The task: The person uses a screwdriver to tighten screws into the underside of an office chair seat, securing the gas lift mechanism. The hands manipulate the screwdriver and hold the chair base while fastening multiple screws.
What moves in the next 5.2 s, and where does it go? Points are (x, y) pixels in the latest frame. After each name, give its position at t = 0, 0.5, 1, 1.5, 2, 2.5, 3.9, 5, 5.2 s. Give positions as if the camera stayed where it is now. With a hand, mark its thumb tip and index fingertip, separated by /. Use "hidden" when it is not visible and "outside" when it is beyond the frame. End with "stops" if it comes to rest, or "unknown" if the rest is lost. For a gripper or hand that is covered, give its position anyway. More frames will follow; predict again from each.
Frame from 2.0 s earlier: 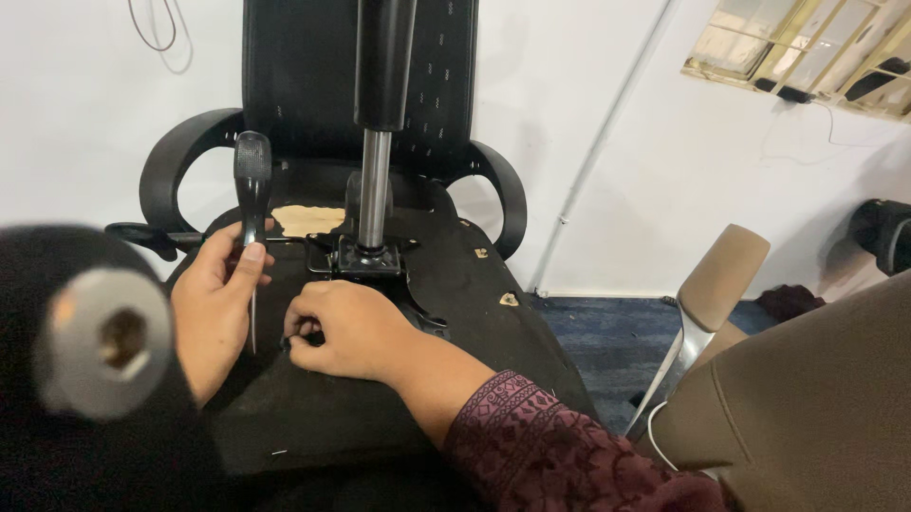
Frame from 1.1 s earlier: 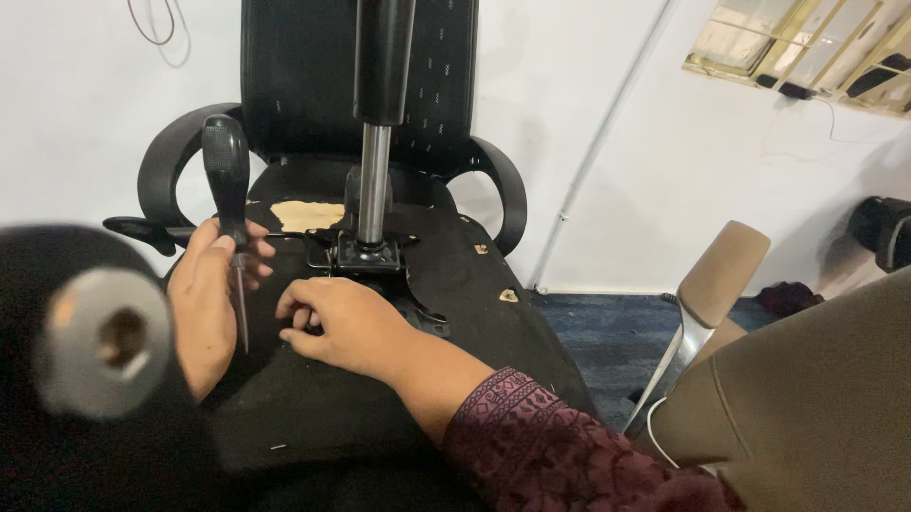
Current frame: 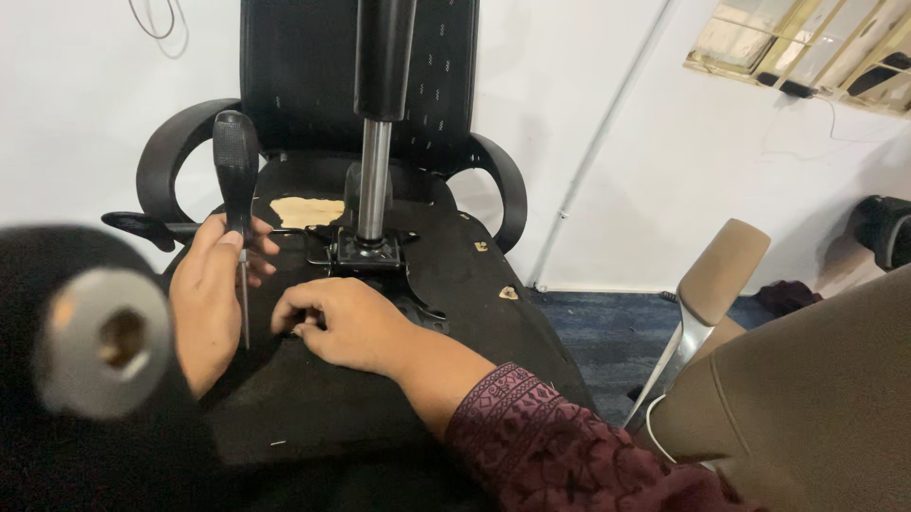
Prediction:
black-handled screwdriver: (239, 222) (239, 221) (239, 221) (240, 223) (277, 228) (336, 276) (357, 266) (366, 258) (367, 258)
left hand: (229, 236)/(262, 230) (230, 238)/(260, 230) (229, 238)/(259, 232) (230, 237)/(260, 231) (264, 248)/(289, 224) (258, 235)/(272, 214) (311, 321)/(319, 265) (319, 322)/(300, 306) (314, 322)/(292, 312)
right hand: (296, 333)/(276, 327) (293, 336)/(278, 326) (292, 337)/(279, 326) (286, 340)/(287, 326) (273, 313)/(294, 281) (294, 274)/(297, 260) (321, 250)/(327, 249) (334, 235)/(335, 243) (334, 236)/(335, 246)

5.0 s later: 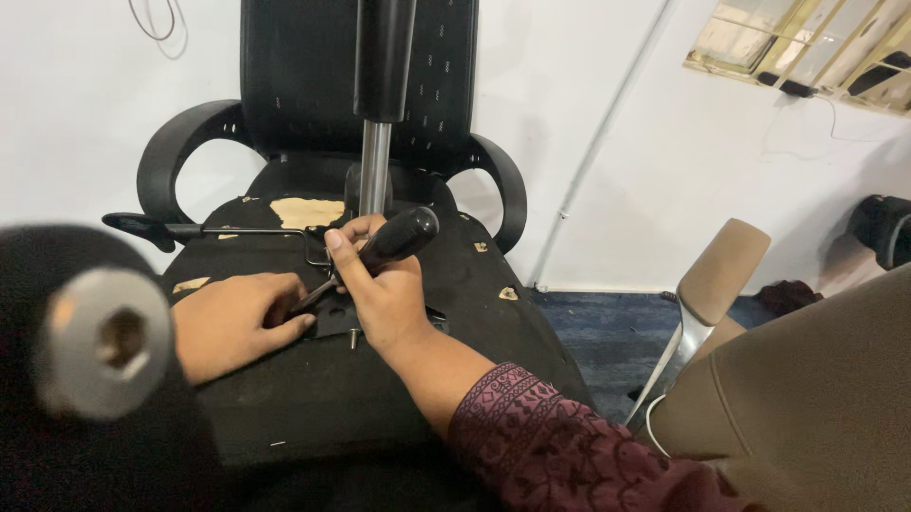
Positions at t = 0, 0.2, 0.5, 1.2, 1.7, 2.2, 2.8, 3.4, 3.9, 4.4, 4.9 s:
black-handled screwdriver: (364, 259) (366, 259) (366, 259) (369, 256) (371, 256) (390, 255) (397, 246) (403, 244) (407, 244) (374, 246) (243, 216)
small metal screw: hidden hidden hidden hidden hidden hidden hidden hidden hidden (238, 211) (170, 288)
left hand: (318, 324)/(299, 308) (314, 323)/(292, 314) (318, 322)/(279, 315) (316, 313)/(284, 312) (307, 307)/(280, 301) (295, 305)/(289, 280) (311, 247)/(314, 232) (321, 253)/(321, 240) (327, 244)/(320, 233) (222, 225)/(216, 218) (175, 287)/(178, 283)
right hand: (332, 236)/(333, 244) (332, 237)/(333, 247) (332, 237)/(333, 246) (338, 236)/(342, 245) (352, 229)/(350, 254) (392, 216)/(382, 242) (396, 212)/(385, 236) (408, 207)/(390, 233) (412, 211)/(396, 232) (338, 235)/(358, 236) (221, 219)/(222, 211)

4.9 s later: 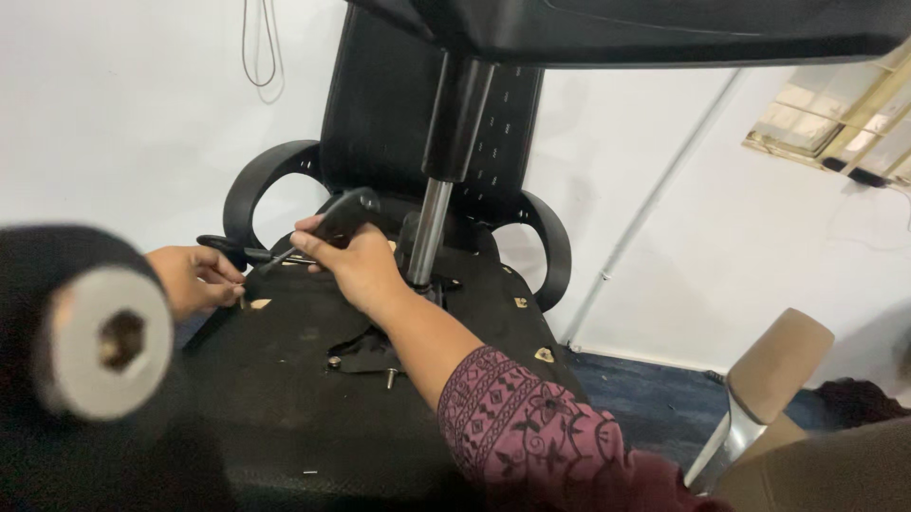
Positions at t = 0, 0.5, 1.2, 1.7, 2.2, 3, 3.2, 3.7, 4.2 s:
black-handled screwdriver: (316, 236) (286, 209) (297, 226) (297, 224) (252, 201) (201, 171) (205, 175) (237, 197) (206, 178)
small metal screw: (242, 299) (231, 303) (226, 283) (227, 283) (221, 280) (221, 280) (221, 280) hidden hidden
left hand: (239, 292)/(241, 288) (240, 296)/(245, 292) (232, 280)/(242, 274) (229, 281)/(237, 279) (231, 264)/(222, 267) (228, 164)/(215, 155) (237, 158)/(221, 143) (245, 181)/(234, 158) (218, 181)/(196, 129)
right hand: (297, 238)/(296, 230) (265, 192)/(277, 197) (282, 224)/(296, 207) (284, 224)/(296, 210) (226, 202)/(247, 179) (195, 202)/(208, 165) (213, 226)/(213, 207) (238, 264)/(237, 255) (239, 272)/(229, 259)

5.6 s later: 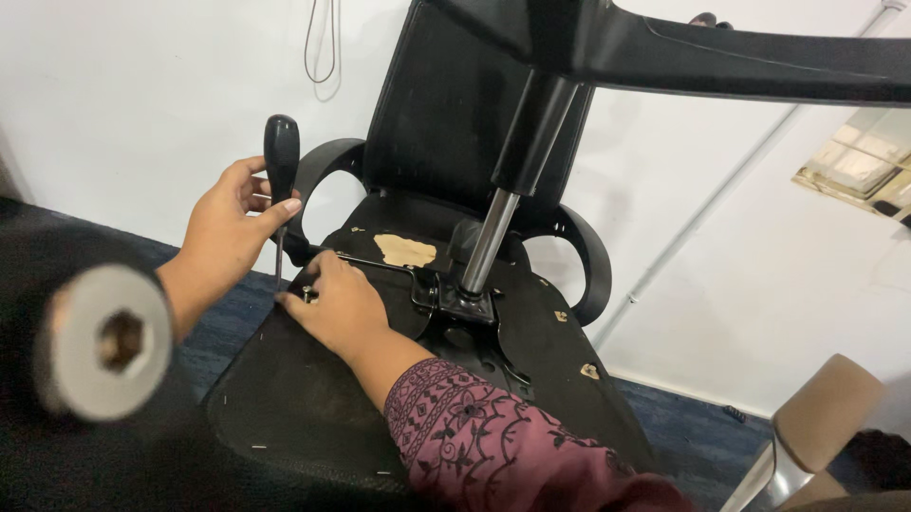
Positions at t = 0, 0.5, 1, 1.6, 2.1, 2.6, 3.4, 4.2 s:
right hand: (286, 299)/(312, 282) (302, 287)/(308, 284) (292, 295)/(306, 290) (288, 303)/(320, 292) (294, 297)/(308, 280) (295, 294)/(302, 286) (291, 297)/(317, 294) (288, 301)/(311, 294)

